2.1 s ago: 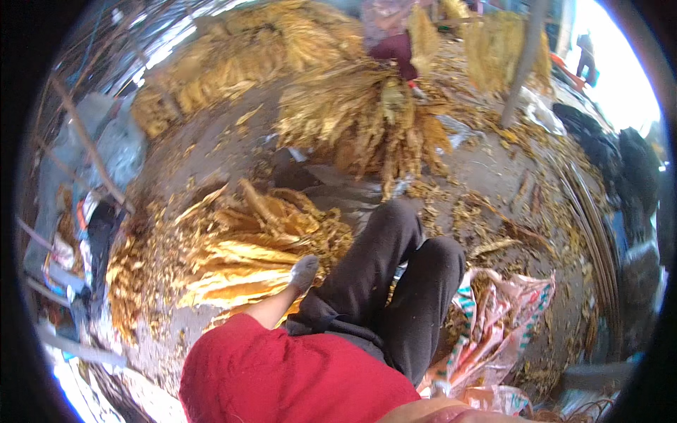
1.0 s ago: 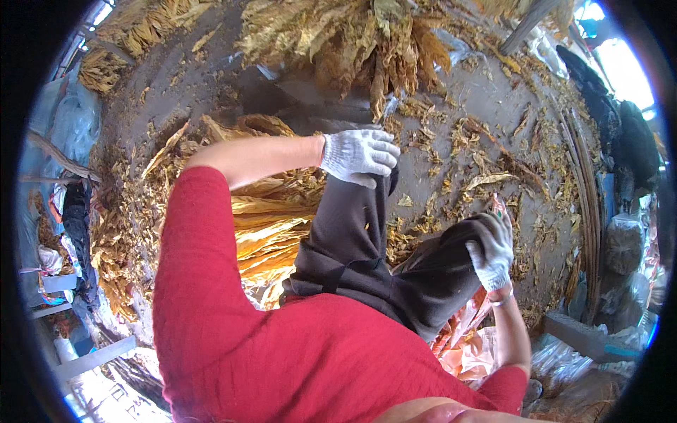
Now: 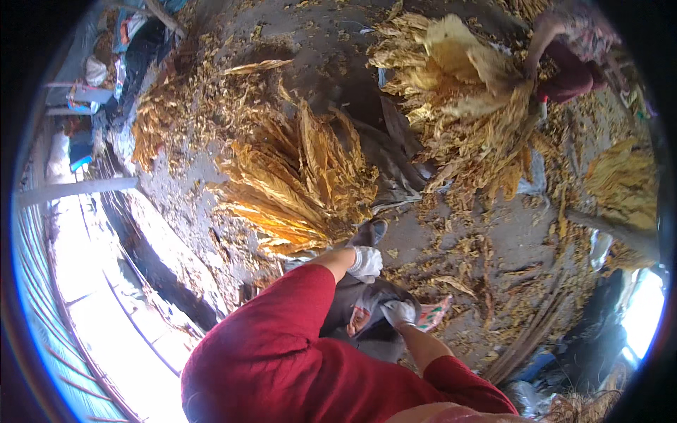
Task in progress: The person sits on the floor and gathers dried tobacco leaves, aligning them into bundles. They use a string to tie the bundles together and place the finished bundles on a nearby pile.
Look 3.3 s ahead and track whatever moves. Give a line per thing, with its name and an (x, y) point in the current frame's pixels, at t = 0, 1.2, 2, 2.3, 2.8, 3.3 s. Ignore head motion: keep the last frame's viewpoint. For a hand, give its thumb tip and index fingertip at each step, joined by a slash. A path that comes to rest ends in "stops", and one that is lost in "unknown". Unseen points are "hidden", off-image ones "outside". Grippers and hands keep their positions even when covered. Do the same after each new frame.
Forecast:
left hand: (370, 280)/(370, 274) (282, 96)/(285, 102) (252, 69)/(253, 77) outside outside outside
right hand: (383, 306)/(388, 306) (464, 108)/(465, 132) (410, 30)/(408, 43) outside outside outside

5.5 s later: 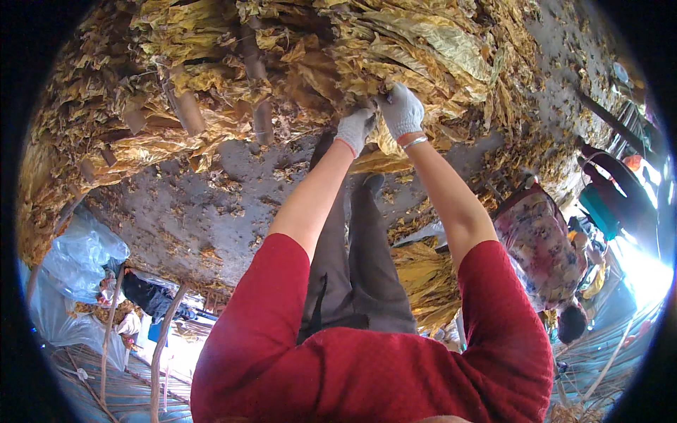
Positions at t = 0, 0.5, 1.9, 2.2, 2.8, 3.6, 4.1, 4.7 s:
wooden pole strung with dried tobacco leaves: (391, 42) outside hidden hidden hidden hidden (498, 391) (402, 382)
left hand: (365, 109)/(365, 104) (391, 112)/(385, 102) (453, 156)/(449, 162) (447, 152)/(443, 158) (418, 231)/(418, 223) (296, 295)/(271, 277) (231, 323)/(213, 302) (283, 362)/(289, 350)
right hand: (374, 96)/(382, 86) (392, 118)/(404, 106) outside outside (476, 4)/(495, 16) outside (279, 411)/(281, 406) (335, 414)/(340, 405)

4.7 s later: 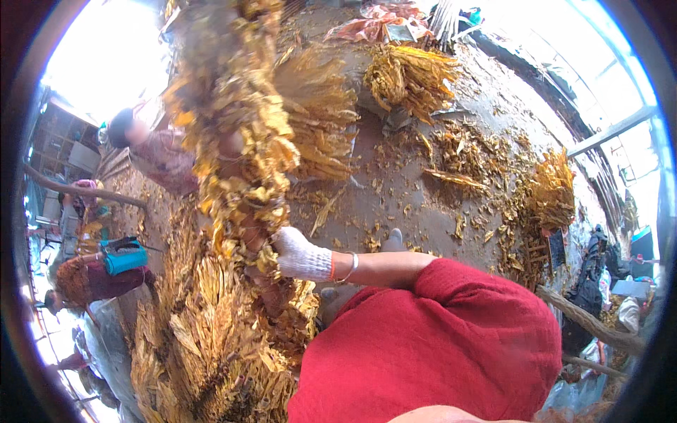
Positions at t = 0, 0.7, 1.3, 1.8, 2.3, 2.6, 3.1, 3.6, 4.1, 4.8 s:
wooden pole strung with dried tobacco leaves: (241, 148) (463, 56) (468, 8) outside outside outside outside outside stops
left hand: (269, 331)/(258, 330) (374, 155)/(363, 145) (387, 37)/(388, 33) (376, 3)/outside (334, 5)/(333, 7) (302, 8)/(312, 8) (290, 31)/(291, 37) (301, 18)/(297, 25) (310, 15)/(305, 22) (315, 14)/(310, 20)
right hand: (253, 260)/(260, 246) (465, 70)/(467, 67) (484, 20)/(483, 9) outside outside outside outside outside outside/(316, 0) (324, 6)/(320, 8)

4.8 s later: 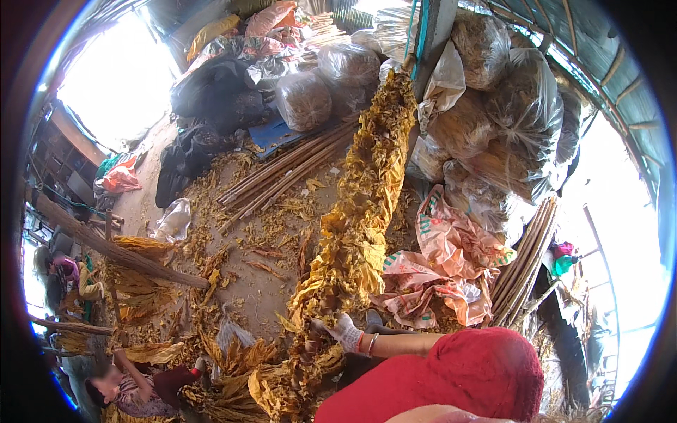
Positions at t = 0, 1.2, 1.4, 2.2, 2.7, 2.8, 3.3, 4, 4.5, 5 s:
wooden pole strung with dried tobacco leaves: (358, 217) (366, 227) (355, 249) (350, 301) (361, 295) (362, 295) (375, 290) (391, 287) (390, 295) (390, 297)
left hand: (289, 376)/(282, 369) (315, 407)/(302, 396) (323, 406)/(306, 397) (342, 369)/(334, 368) (361, 355)/(347, 357) (367, 350)/(353, 354) (372, 340)/(362, 343) (362, 344)/(352, 345) (366, 350)/(354, 351) (350, 347)/(345, 342)
right hand: (322, 324)/(315, 317) (341, 297)/(335, 290) (331, 299)/(331, 287) (382, 379)/(374, 381) (371, 363)/(362, 359) (377, 355)/(368, 351) (374, 345)/(363, 341) (380, 340)/(374, 334) (370, 339)/(366, 335) (383, 340)/(376, 335)

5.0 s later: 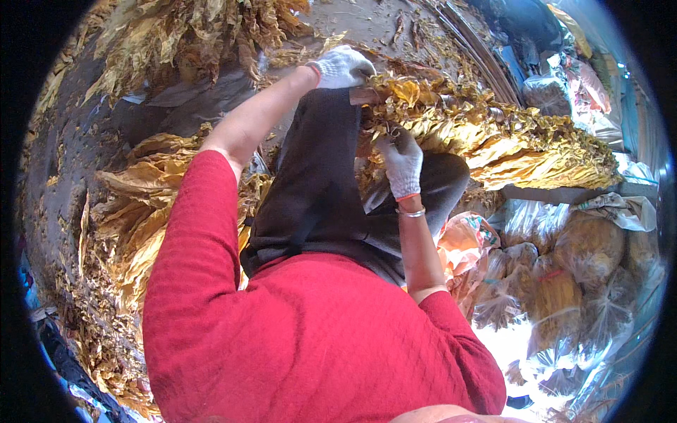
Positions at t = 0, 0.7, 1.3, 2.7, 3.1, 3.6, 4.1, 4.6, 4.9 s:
small bunch of dried tobacco leaves: hidden (283, 112) (282, 124) (243, 101) (249, 103) (253, 95) (267, 123) (366, 88) (289, 92)
left hand: (360, 80)/(372, 71) (347, 89)/(344, 90) (346, 92)/(346, 83) (330, 96)/(335, 83) (329, 103)/(332, 90) (324, 110)/(328, 100) (336, 96)/(337, 87) (362, 93)/(372, 86) (370, 118)/(387, 106)
right hand: (380, 138)/(388, 125) (369, 99)/(373, 95) (362, 95)/(369, 95) (380, 93)/(385, 92) (386, 89)/(392, 89) (383, 86)/(389, 85) (390, 143)/(396, 134) (370, 135)/(374, 122) (383, 144)/(382, 134)

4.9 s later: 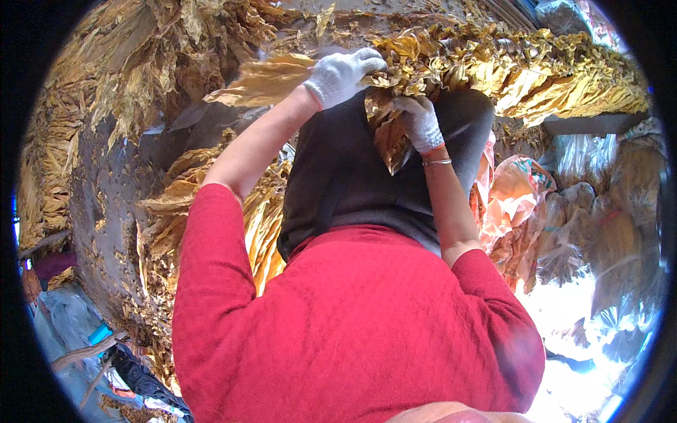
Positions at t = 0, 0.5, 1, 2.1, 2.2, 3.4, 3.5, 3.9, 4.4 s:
wooden pole strung with dried tobacco leaves: (508, 69) (515, 62) (510, 62) (488, 66) stops
small bunch of dried tobacco leaves: (280, 79) (278, 79) (330, 30) (269, 64) (269, 66) (249, 92) (248, 92) (238, 99) (298, 93)
thin string: hidden hidden (405, 93) (361, 91) (362, 90) (356, 100) (356, 106) (347, 99) (388, 70)
left hand: (371, 77)/(382, 60) (372, 67)/(364, 49) (347, 50)/(335, 32) (350, 81)/(359, 75) (350, 81)/(357, 75) (350, 95)/(353, 88) (350, 101)/(354, 93) (319, 110)/(324, 103) (316, 98)/(324, 97)
right hand: (394, 99)/(391, 90) (403, 93)/(396, 89) (390, 117)/(384, 117) (374, 127)/(366, 111) (373, 127)/(365, 110) (354, 93)/(358, 85) (355, 92)/(358, 83) (390, 99)/(391, 92) (463, 76)/(468, 74)

